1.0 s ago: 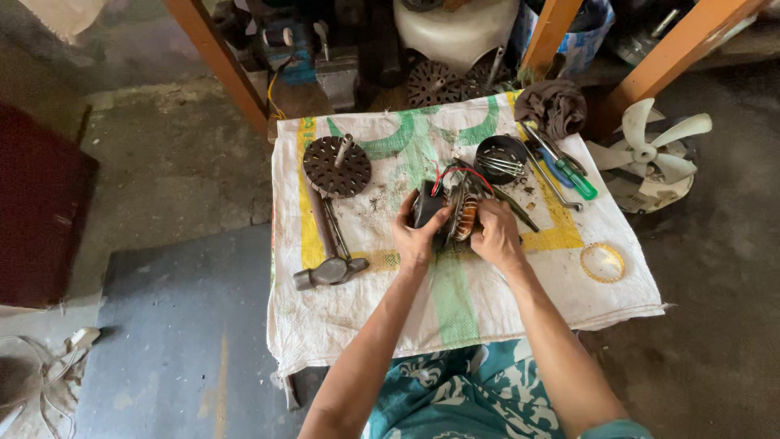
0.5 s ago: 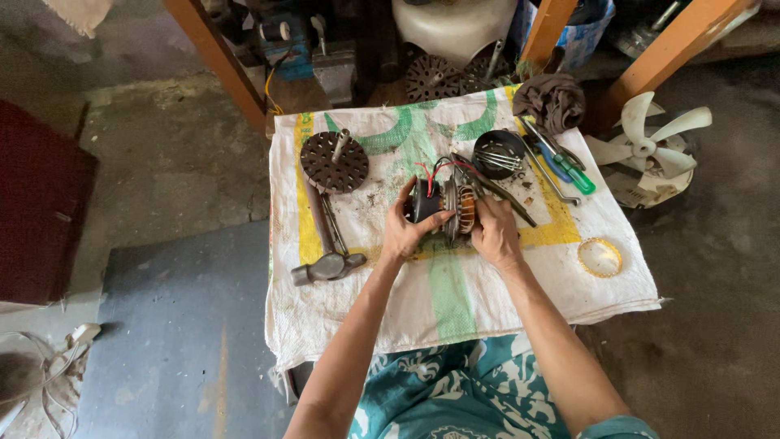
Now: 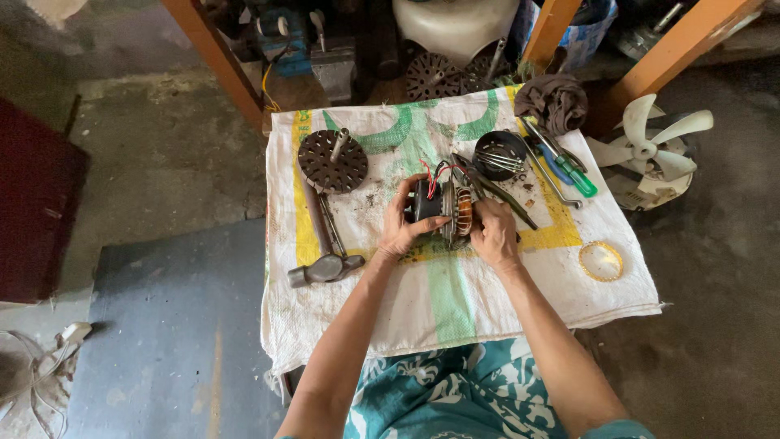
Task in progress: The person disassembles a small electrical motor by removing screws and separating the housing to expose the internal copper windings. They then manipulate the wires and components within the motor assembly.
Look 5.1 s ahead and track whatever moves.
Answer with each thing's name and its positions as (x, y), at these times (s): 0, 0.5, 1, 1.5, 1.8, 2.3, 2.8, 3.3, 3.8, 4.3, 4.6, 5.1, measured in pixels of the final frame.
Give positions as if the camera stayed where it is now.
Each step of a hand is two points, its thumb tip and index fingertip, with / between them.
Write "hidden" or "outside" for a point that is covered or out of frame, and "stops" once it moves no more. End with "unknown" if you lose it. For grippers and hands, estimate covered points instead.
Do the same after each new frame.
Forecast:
left hand: (443, 223)/(424, 176) (449, 217)/(431, 173) (454, 220)/(432, 172) (468, 226)/(434, 169) (459, 221)/(435, 173) (460, 218)/(430, 171) (465, 224)/(429, 168) (463, 222)/(435, 168) (462, 222)/(434, 167) (466, 226)/(438, 169) stops

